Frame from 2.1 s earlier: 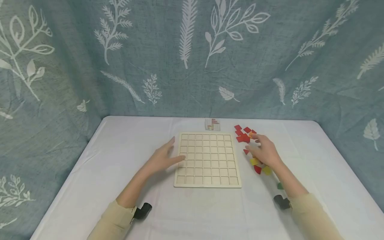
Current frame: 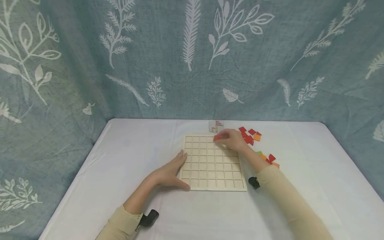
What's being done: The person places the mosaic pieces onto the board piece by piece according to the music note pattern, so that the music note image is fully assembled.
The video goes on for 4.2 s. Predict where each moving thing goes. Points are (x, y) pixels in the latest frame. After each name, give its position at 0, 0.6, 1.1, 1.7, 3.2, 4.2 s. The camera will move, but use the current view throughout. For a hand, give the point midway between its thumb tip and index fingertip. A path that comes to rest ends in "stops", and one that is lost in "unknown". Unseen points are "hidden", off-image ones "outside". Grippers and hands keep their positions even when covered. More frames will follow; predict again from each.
red triangle tile: (251, 143) (251, 143) (252, 142) (252, 142) (217, 139) (216, 139)
right hand: (208, 138) (203, 138) (228, 133) (244, 141) (210, 139) (239, 138)

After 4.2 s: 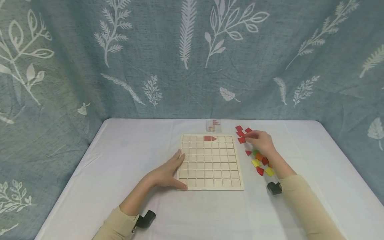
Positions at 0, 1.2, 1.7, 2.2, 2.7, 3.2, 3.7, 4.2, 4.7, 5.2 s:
red square tile: (242, 140) (233, 135) (212, 143) (208, 144) stops
red square tile: (245, 136) (245, 136) (245, 136) (245, 136) (246, 136) (246, 136) (246, 135) (243, 135) (229, 136) (218, 143)
right hand: (236, 137) (226, 136) (205, 144) (201, 143) (227, 133) (239, 136) (239, 136) (237, 136) (222, 137) (210, 143)

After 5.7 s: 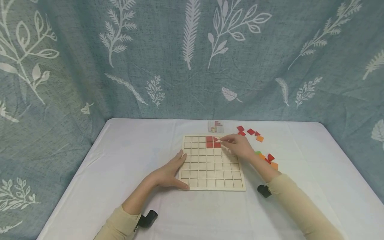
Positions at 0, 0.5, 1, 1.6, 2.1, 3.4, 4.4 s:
red triangle tile: (250, 153) (250, 153) (250, 153) (240, 146) (226, 144) stops
right hand: (213, 141) (237, 144) (241, 154) (231, 147) (217, 145) (230, 130) (235, 134)

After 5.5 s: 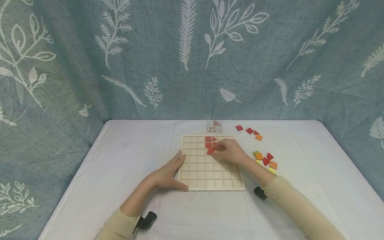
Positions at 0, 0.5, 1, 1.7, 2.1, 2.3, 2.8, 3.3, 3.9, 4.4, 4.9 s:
red square tile: (250, 131) (250, 131) (250, 131) (249, 130) (250, 131) (249, 131) (240, 132) (222, 148) (216, 152) stops
right hand: (205, 150) (203, 150) (212, 142) (240, 129) (241, 131) (242, 131) (232, 132) (213, 148) (209, 152) (219, 138) (231, 127)

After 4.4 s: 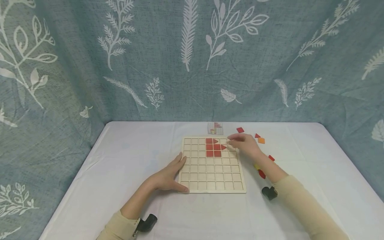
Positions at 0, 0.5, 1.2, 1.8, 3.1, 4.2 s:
red square tile: (240, 130) (240, 130) (240, 129) (234, 132) (225, 153) (225, 153)
right hand: (220, 139) (232, 128) (233, 130) (227, 133) (217, 151) (255, 145)

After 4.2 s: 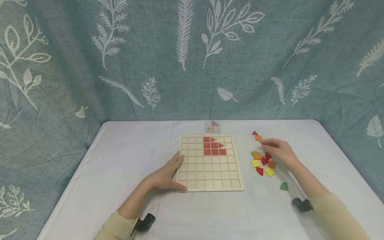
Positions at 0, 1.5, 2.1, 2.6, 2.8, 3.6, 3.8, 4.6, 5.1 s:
red triangle tile: (254, 133) (251, 129) (233, 144) (230, 151) stops
orange square tile: (259, 138) (259, 138) (259, 138) (259, 138) (259, 138) hidden hidden (257, 139) (249, 137)
right hand: (252, 143) (242, 130) (224, 144) (220, 151) (220, 151) (233, 142) (238, 139) (250, 140) (242, 137)

